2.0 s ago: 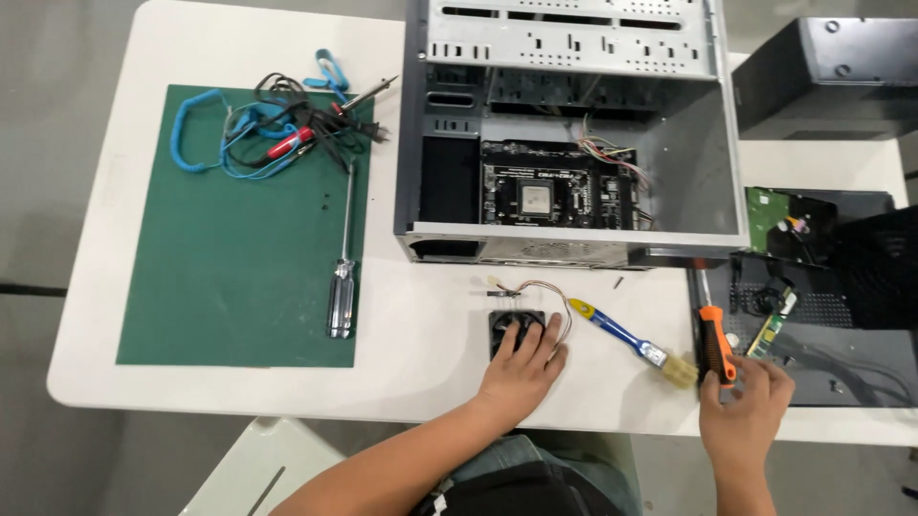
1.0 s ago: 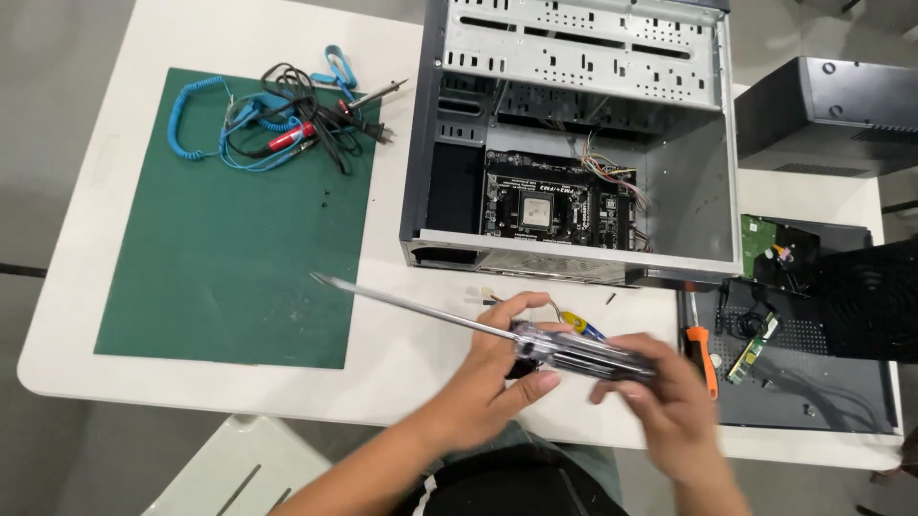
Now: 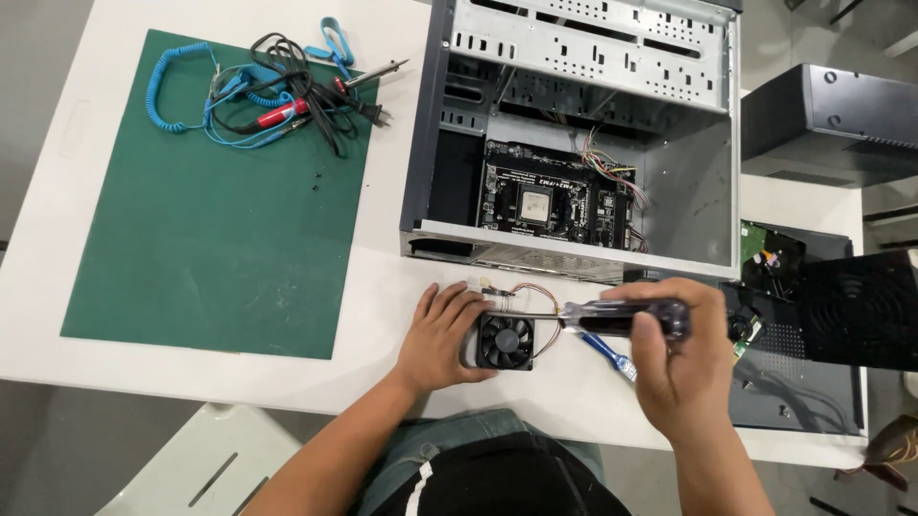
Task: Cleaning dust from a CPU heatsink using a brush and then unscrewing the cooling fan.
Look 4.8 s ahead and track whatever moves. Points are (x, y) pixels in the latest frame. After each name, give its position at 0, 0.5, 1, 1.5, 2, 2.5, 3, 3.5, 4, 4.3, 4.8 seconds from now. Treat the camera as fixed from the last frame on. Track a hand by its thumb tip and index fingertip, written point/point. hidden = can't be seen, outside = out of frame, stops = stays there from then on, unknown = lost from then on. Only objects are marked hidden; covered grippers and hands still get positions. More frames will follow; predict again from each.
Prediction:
clear dark-handled screwdriver: (588, 317) (559, 326) (561, 317) (560, 295) (551, 309) (533, 288) (566, 305) (570, 307) (560, 311) (580, 309) (591, 313)
black CPU fan with heatsink: (505, 341) (507, 341) (506, 342) (506, 344) (506, 344) (506, 344) (506, 344) (505, 340) (509, 340) (519, 348) (541, 369)
left hand: (498, 374)/(488, 305) (494, 379)/(493, 308) (499, 367)/(501, 296) (524, 326)/(518, 301) (509, 319)/(512, 303) (521, 308)/(496, 291) (509, 325)/(502, 303) (488, 378)/(495, 303) (498, 379)/(490, 314) (507, 389)/(498, 320) (525, 415)/(516, 336)
right hand: (645, 314)/(649, 295) (529, 313)/(526, 311) (580, 342)/(552, 340) (530, 317)/(558, 263) (506, 331)/(525, 272) (519, 313)/(556, 260) (543, 312)/(568, 279) (557, 317)/(595, 245) (588, 334)/(568, 273) (625, 317)/(601, 271) (651, 332)/(595, 242)

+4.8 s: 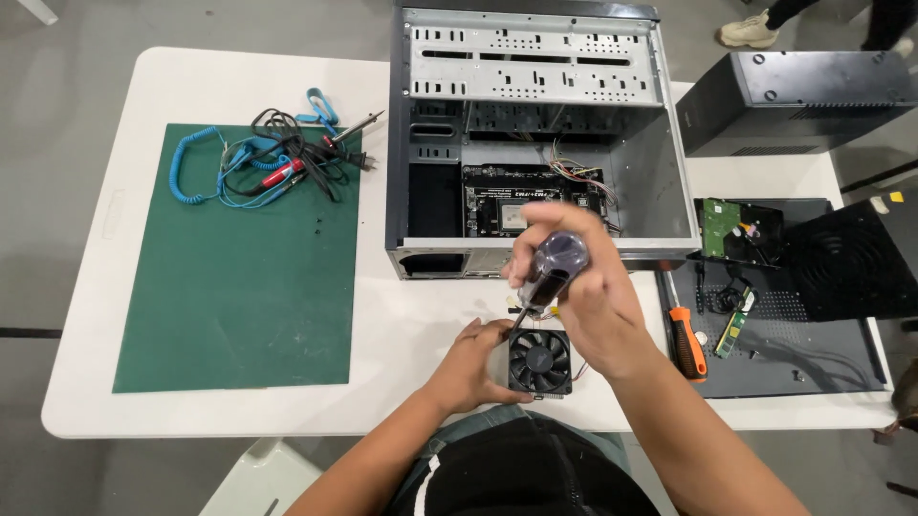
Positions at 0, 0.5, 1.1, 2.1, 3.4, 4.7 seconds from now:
clear dark-handled screwdriver: (546, 284) (534, 211) (542, 273) (538, 274) (532, 280) (516, 284)
black CPU fan with heatsink: (539, 360) (552, 371) (516, 343) (501, 337) stops
left hand: (530, 405)/(513, 333) (534, 415)/(528, 336) (510, 384)/(492, 318) (488, 364)/(478, 310) (482, 333)/(478, 309) (492, 313)/(495, 302)
right hand: (576, 279)/(531, 221) (491, 232)/(522, 162) (586, 257)/(533, 224) (598, 248)/(553, 230) (584, 259)/(542, 242) (540, 278)/(497, 252)

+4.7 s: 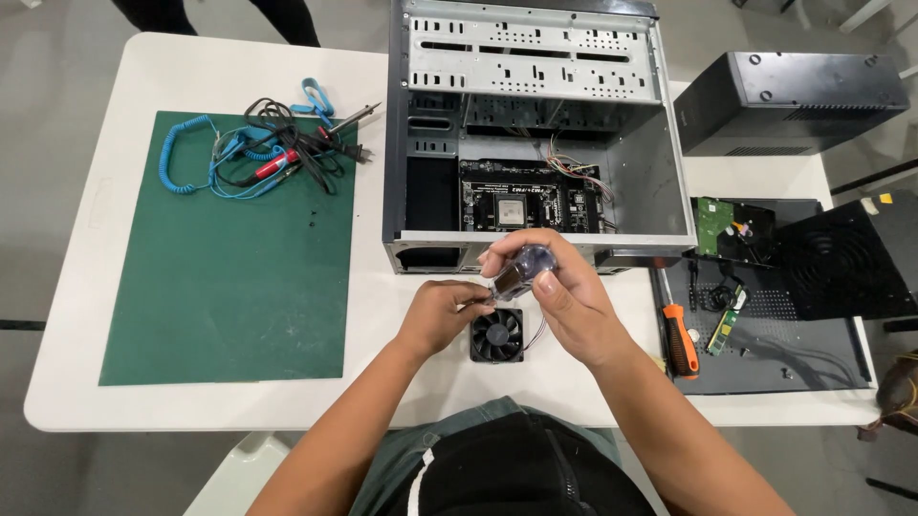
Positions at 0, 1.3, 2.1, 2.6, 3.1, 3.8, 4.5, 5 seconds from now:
clear dark-handled screwdriver: (514, 280) (524, 277) (602, 336) (582, 340) (582, 357) (582, 356) (591, 322) (598, 320)
black CPU fan with heatsink: (496, 334) (496, 334) (495, 327) (497, 324) (500, 320) (500, 325) (508, 309) (514, 302)
open computer case: (535, 136) (535, 136) (535, 136) (535, 136) (533, 131) (544, 113) stops
left hand: (487, 309)/(491, 298) (501, 320)/(486, 301) (496, 364)/(484, 299) (494, 360)/(484, 295) (507, 235)/(508, 209) (496, 358)/(483, 294) (491, 341)/(488, 276) (551, 338)/(556, 326)
right hand: (539, 273)/(495, 247) (518, 275)/(506, 249) (692, 301)/(642, 326) (620, 337)/(595, 345) (579, 375)/(600, 351) (568, 366)/(603, 346) (575, 329)/(630, 312) (584, 334)/(589, 280)

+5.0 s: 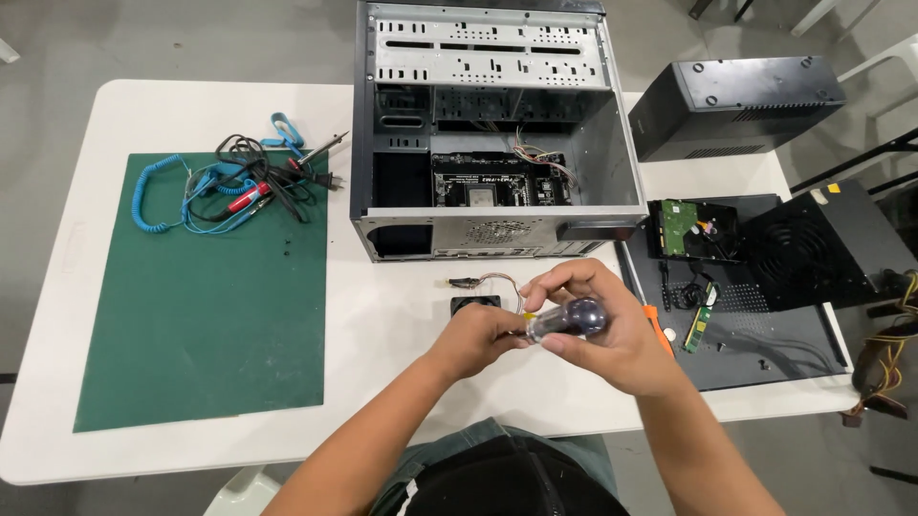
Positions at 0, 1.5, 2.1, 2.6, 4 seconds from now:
clear dark-handled screwdriver: (554, 324) (558, 303) (574, 307) (528, 310) (495, 341)
left hand: (525, 347)/(530, 334) (515, 343)/(517, 334) (492, 350)/(502, 333) (445, 363)/(453, 299) (476, 355)/(456, 288)
right hand: (541, 339)/(543, 286) (530, 306)/(539, 279) (576, 296)/(583, 272) (532, 297)/(537, 285) (473, 342)/(470, 345)

